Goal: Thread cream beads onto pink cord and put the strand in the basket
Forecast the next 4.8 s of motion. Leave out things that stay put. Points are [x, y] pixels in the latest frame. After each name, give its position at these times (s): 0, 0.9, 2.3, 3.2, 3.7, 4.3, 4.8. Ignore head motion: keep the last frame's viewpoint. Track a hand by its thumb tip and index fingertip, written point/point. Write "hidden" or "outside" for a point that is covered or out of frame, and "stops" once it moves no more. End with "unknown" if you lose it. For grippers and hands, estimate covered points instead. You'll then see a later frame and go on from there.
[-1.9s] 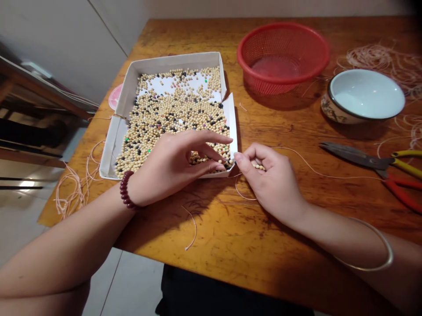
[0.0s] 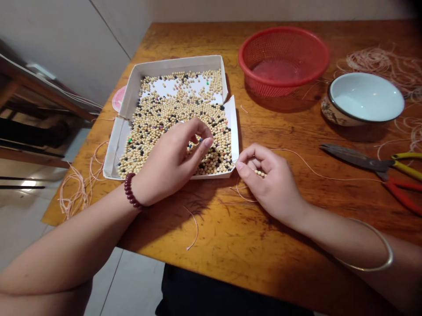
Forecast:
pink cord strung with cream beads: [259, 173] [250, 169] [249, 171] [252, 171] stops
left hand: [213, 144]/[217, 143] [222, 165]/[223, 164] [226, 169]/[221, 167] [229, 172]/[223, 168] [228, 173]/[224, 169] [229, 172]/[219, 169] [224, 168]/[224, 167]
right hand: [234, 165]/[240, 169] [230, 167]/[241, 170] [229, 173]/[226, 169] [233, 172]/[235, 170] [233, 172]/[235, 170] [231, 174]/[235, 172] [230, 167]/[226, 163]

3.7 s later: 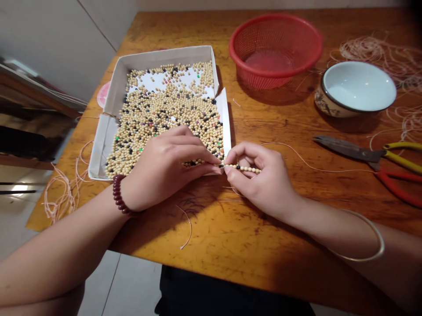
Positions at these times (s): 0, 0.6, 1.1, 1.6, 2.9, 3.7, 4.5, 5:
left hand: [219, 170]/[216, 166] [221, 169]/[210, 166] [215, 165]/[216, 164] [215, 166]/[213, 164] [210, 159]/[213, 158] [215, 164]/[214, 159] [211, 160]/[215, 157] [215, 163]/[211, 161]
right hand: [225, 169]/[228, 167] [223, 171]/[227, 169] [222, 164]/[218, 160] [222, 163]/[225, 168] [225, 160]/[227, 162] [222, 165]/[223, 164] [222, 166]/[226, 167] [219, 172]/[215, 162]

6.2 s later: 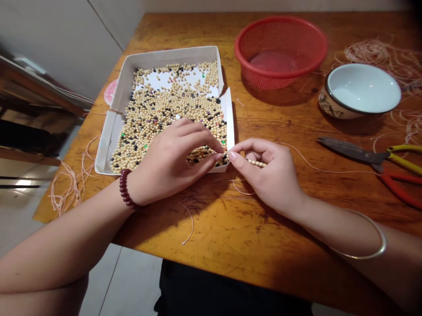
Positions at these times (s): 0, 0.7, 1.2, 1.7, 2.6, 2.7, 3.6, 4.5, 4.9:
pink cord strung with cream beads: [255, 163] [254, 165] [251, 164] [252, 166] [243, 160] [251, 163] [227, 192] [245, 180] [255, 177]
left hand: [219, 156]/[220, 155] [214, 156]/[216, 156] [217, 159]/[219, 159] [218, 165]/[218, 163] [217, 157]/[220, 159] [218, 158]/[220, 158] [228, 218]/[226, 208] [238, 247]/[244, 237] [238, 239]/[242, 233]
right hand: [230, 155]/[229, 157] [228, 157]/[227, 161] [225, 159]/[230, 164] [225, 161]/[231, 169] [248, 141]/[236, 160] [265, 133]/[242, 154] [243, 161]/[239, 176] [248, 183]/[237, 191] [260, 221]/[244, 226]

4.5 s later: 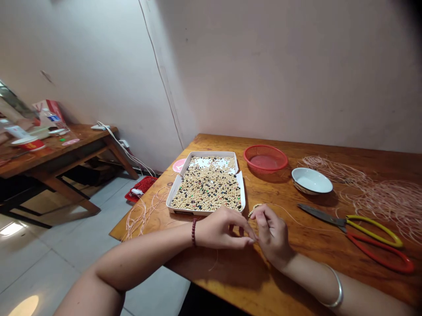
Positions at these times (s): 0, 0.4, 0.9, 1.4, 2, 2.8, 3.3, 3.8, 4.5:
pink cord strung with cream beads: [255, 210] [259, 208] [255, 215] [253, 200] [265, 202] [266, 202] [265, 203] [255, 210] [255, 217]
left hand: [253, 244]/[257, 244] [253, 245]/[256, 246] [246, 214]/[248, 214] [234, 191]/[235, 191] [246, 209]/[245, 208] [239, 206]/[239, 209] [235, 202]/[234, 205] [238, 201]/[243, 201] [240, 207]/[247, 209]
right hand: [256, 212]/[252, 219] [262, 225]/[255, 232] [257, 207]/[250, 216] [252, 189]/[247, 196] [248, 194]/[241, 197] [245, 196]/[238, 200] [248, 194]/[240, 197] [257, 196]/[253, 205] [263, 206]/[261, 196]

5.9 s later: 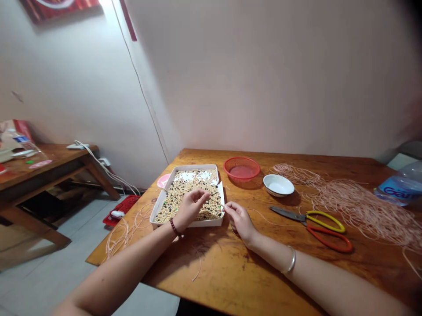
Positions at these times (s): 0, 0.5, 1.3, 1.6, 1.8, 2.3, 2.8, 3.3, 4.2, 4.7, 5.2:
pink cord strung with cream beads: [226, 217] [230, 222] [229, 221] [230, 220] [230, 220] [231, 220] stops

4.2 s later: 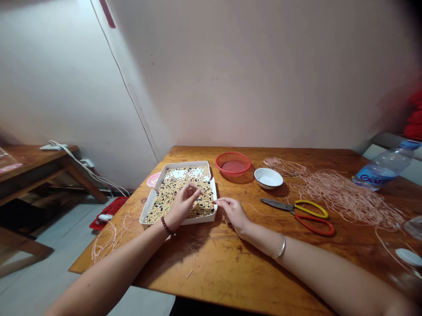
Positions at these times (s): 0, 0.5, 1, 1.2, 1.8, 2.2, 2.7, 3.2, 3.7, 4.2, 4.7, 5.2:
left hand: [203, 190]/[199, 193] [202, 190]/[198, 193] [203, 191]/[200, 194] [205, 192]/[201, 195] [206, 195]/[202, 197] [203, 191]/[199, 194] [206, 196]/[204, 198] [205, 195]/[204, 197] [205, 195]/[204, 197] [204, 196]/[202, 198] [205, 197]/[202, 200] [208, 208]/[209, 210]
right hand: [216, 200]/[213, 204] [215, 199]/[212, 203] [213, 201]/[213, 203] [215, 201]/[216, 205] [217, 201]/[222, 209] [220, 196]/[217, 212] [217, 196]/[212, 206] [214, 201]/[217, 208] [216, 199]/[215, 207] [216, 199]/[213, 209] [213, 203]/[214, 213] [214, 205]/[212, 219]

